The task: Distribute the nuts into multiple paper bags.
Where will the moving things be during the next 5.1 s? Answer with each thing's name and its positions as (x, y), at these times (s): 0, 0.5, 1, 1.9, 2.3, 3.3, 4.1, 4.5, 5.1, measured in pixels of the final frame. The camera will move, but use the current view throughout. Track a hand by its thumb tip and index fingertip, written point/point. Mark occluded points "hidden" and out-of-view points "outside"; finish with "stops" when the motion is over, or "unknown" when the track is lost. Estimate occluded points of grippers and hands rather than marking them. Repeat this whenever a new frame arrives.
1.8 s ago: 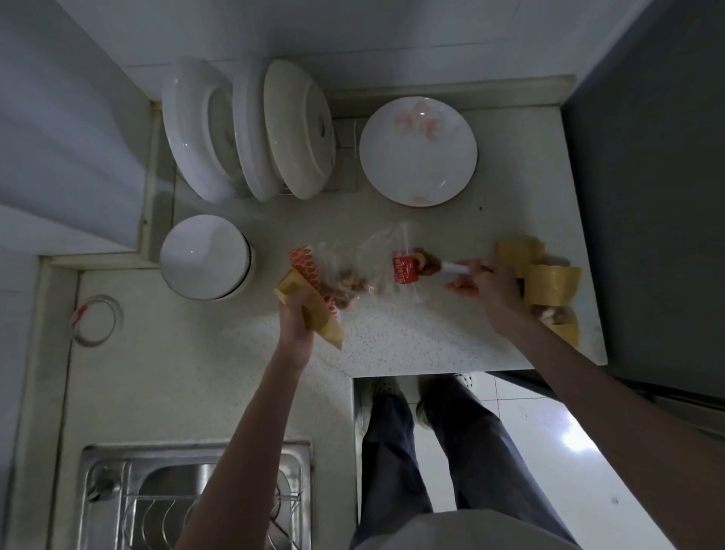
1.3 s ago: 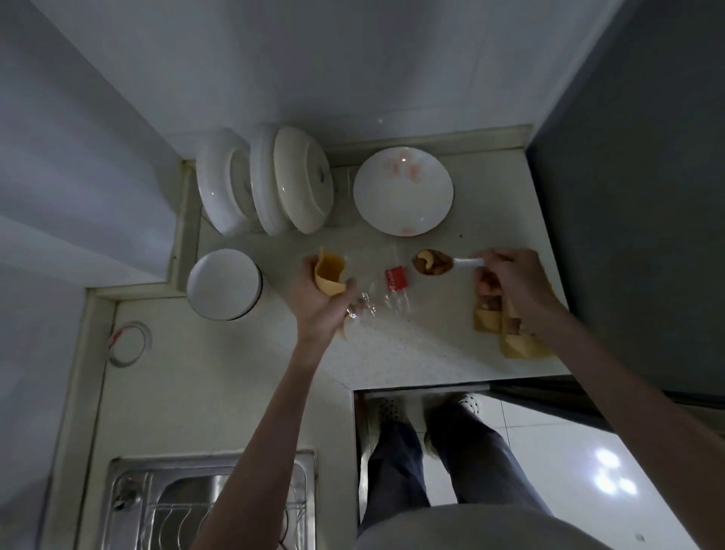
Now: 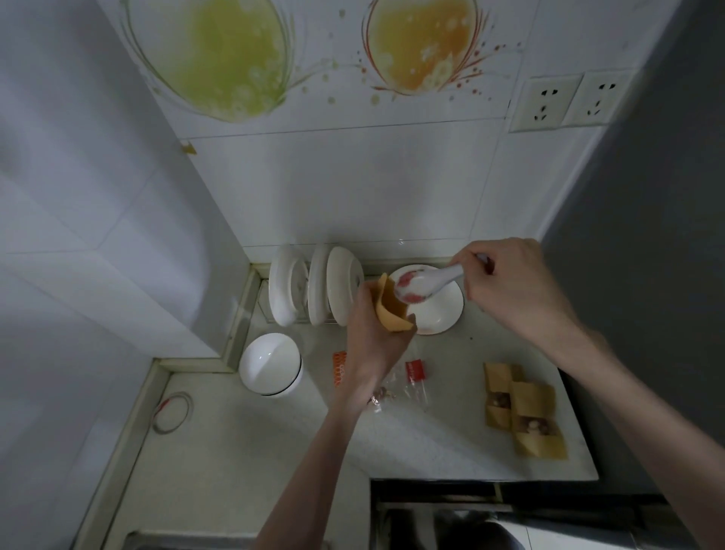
white ceramic spoon with red pattern: (428, 282) (458, 370) (439, 370) (424, 371) (418, 373) (385, 369) (382, 374) (393, 362) (439, 359)
brown paper bag with window: (392, 307) (337, 360) (333, 402) (349, 379) (352, 386) (348, 381) (346, 384) stops
clear plastic nut bag with red trim: (387, 381) (387, 381) (387, 381) (396, 359) (395, 363) (376, 358) stops
left hand: (417, 319)/(390, 285) (359, 373)/(341, 352) (350, 392)/(345, 389) (368, 385)/(363, 377) (369, 393)/(365, 381) (362, 385)/(362, 380) (357, 383)/(359, 377) (351, 374)/(352, 375) (351, 373)/(353, 372)
right hand: (473, 255)/(452, 274) (485, 357)/(477, 366) (459, 363)/(452, 372) (451, 360)/(450, 373) (442, 363)/(443, 374) (403, 351)/(409, 362) (396, 370)/(393, 372) (419, 366)/(408, 357) (455, 361)/(446, 360)

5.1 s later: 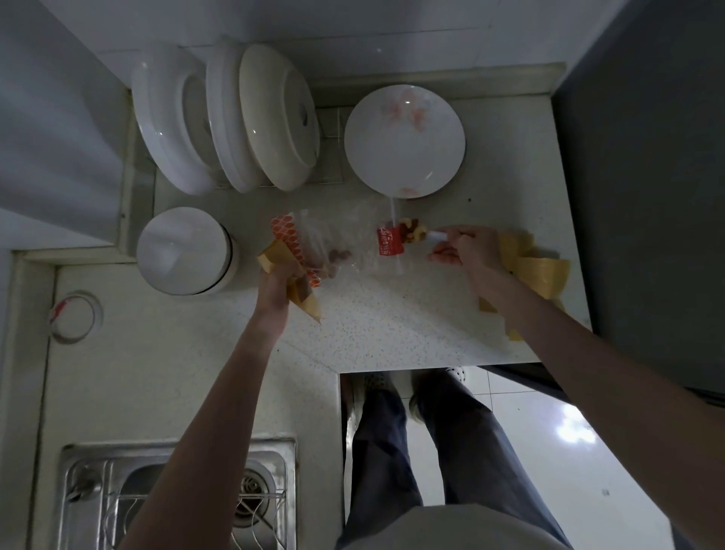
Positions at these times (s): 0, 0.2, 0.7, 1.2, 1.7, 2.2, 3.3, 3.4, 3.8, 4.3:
white ceramic spoon with red pattern: (426, 234) (433, 233) (464, 212) (557, 107) outside outside outside outside (529, 197) (472, 270)
brown paper bag with window: (290, 278) (289, 279) (315, 252) (402, 157) (484, 54) outside (406, 132) (394, 163) (325, 233) (282, 297)
clear plastic nut bag with red trim: (342, 242) (342, 243) (374, 264) stops
left hand: (302, 262)/(307, 258) (299, 269)/(304, 260) (349, 265)/(316, 227) (443, 186)/(399, 119) (532, 98)/outside (580, 43)/outside (460, 169)/(407, 76) (447, 192)/(403, 110) (360, 256)/(331, 207) (310, 291)/(286, 271)
right hand: (448, 235)/(436, 234) (463, 235)/(450, 234) (502, 213)/(486, 214) (651, 70)/(622, 84) outside unknown

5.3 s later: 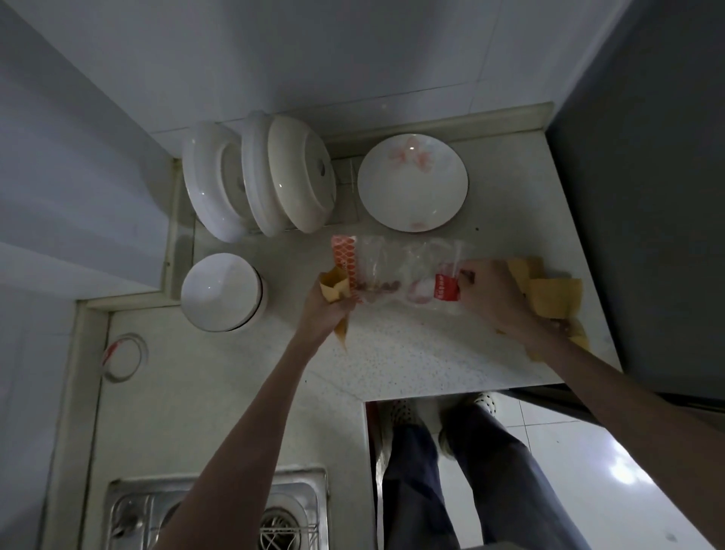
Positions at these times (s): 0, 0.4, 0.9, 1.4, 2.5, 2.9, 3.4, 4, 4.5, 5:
white ceramic spoon with red pattern: (428, 289) (406, 280) (391, 282) (384, 296) (401, 280) (453, 270) (479, 254) (468, 261) (442, 242) (465, 272)
brown paper bag with window: (336, 297) (342, 295) (344, 297) (342, 299) (328, 310) (322, 314) (346, 286) (404, 275) (389, 275) (321, 310)
clear plastic nut bag with red trim: (397, 271) (386, 266) (380, 264) (380, 277) (383, 282) (380, 284) (397, 297) stops
left hand: (354, 307)/(346, 287) (367, 300)/(356, 284) (362, 299)/(358, 285) (360, 302)/(356, 288) (342, 303)/(346, 297) (333, 305)/(339, 298) (368, 298)/(353, 270) (437, 284)/(400, 250) (418, 288)/(381, 246) (345, 309)/(324, 291)
right hand: (457, 273)/(459, 289) (434, 269)/(433, 277) (411, 270)/(424, 287) (416, 286)/(417, 298) (434, 283)/(424, 278) (483, 272)/(474, 273) (518, 251)/(504, 252) (526, 228)/(513, 266) (508, 216)/(484, 242) (498, 265)/(484, 276)

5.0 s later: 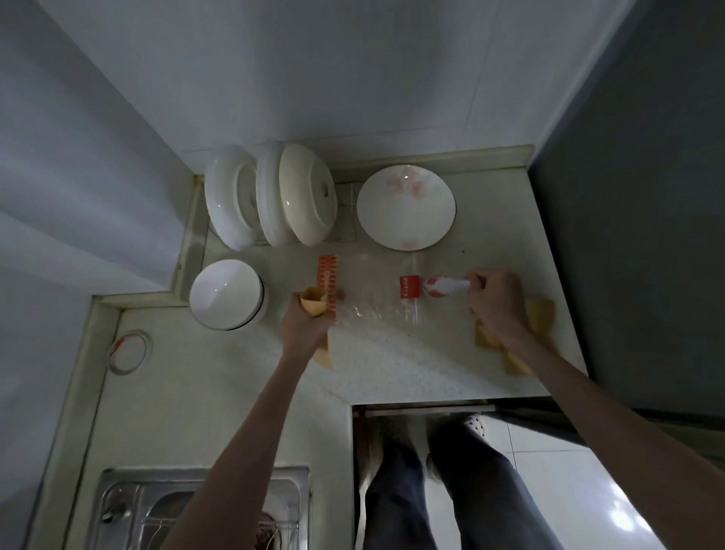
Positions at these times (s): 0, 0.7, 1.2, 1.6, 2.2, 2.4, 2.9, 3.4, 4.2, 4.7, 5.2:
white ceramic spoon with red pattern: (446, 286) (429, 293) (382, 303) (370, 312) (368, 325) (368, 324) (405, 298) (460, 303) (458, 231) (474, 169) (458, 161)
brown paper bag with window: (316, 314) (318, 309) (329, 313) (330, 317) (328, 322) (326, 320) (303, 316) (344, 308) (400, 259) (418, 209) (404, 211)
clear plastic nut bag with red trim: (369, 290) (369, 290) (365, 292) (360, 296) (366, 306) (368, 307) (361, 299) (389, 312) stops
left hand: (338, 315)/(320, 298) (333, 306)/(323, 294) (346, 314)/(343, 301) (345, 317)/(339, 300) (343, 325)/(341, 317) (340, 322)/(341, 313) (320, 317)/(319, 311) (359, 313)/(358, 301) (419, 275)/(406, 238) (444, 214)/(427, 173) (428, 232)/(414, 172)
right hand: (475, 281)/(463, 291) (443, 288)/(438, 297) (402, 301)/(403, 314) (386, 301)/(401, 318) (399, 322)/(394, 328) (396, 323)/(392, 323) (432, 297)/(424, 297) (489, 306)/(483, 308) (507, 216)/(490, 225) (528, 132)/(504, 159) (549, 80)/(505, 124)

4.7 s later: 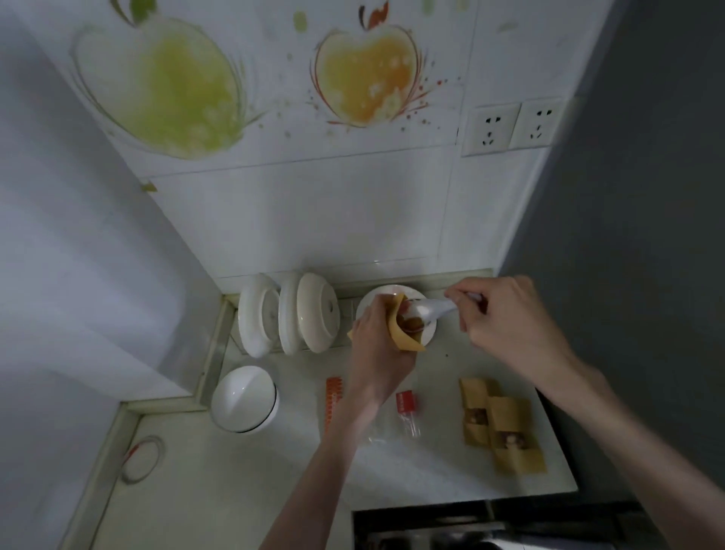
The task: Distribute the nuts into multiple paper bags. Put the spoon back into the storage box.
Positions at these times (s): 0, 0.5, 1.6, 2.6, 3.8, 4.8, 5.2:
white ceramic spoon with red pattern: (428, 310) (416, 309) (488, 421) (492, 484) outside outside hidden
brown paper bag with window: (401, 327) (391, 328) (401, 406) (438, 433) (438, 433) hidden hidden
left hand: (417, 333)/(403, 308) (407, 345)/(394, 307) (414, 387)/(404, 377) (396, 418)/(397, 401) outside unknown
right hand: (455, 291)/(444, 304) (455, 272)/(439, 289) (472, 353)/(475, 379) (490, 429)/(487, 449) outside outside unknown

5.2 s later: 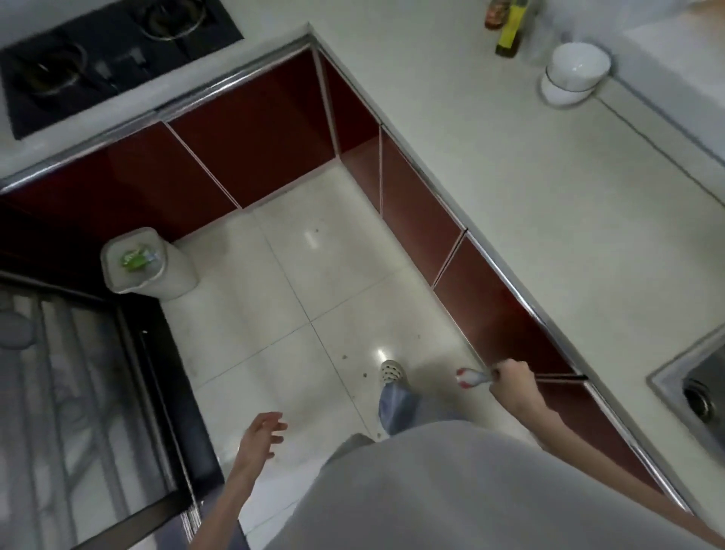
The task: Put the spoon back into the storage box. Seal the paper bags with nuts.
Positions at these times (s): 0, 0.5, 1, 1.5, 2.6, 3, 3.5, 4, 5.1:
white ceramic spoon with red pattern: (475, 376) (441, 295) (398, 195) (436, 14) outside outside outside hidden hidden
left hand: (275, 422)/(283, 420) (259, 307)/(267, 307) (266, 154)/(273, 156) (333, 17)/(335, 25) outside outside outside (394, 58)/(395, 64) (496, 253)/(491, 259)
right hand: (502, 386)/(496, 389) (461, 301)/(456, 306) (418, 213)/(410, 209) (460, 26)/(448, 25) outside outside outside (356, 172)/(356, 168) (354, 384)/(370, 375)

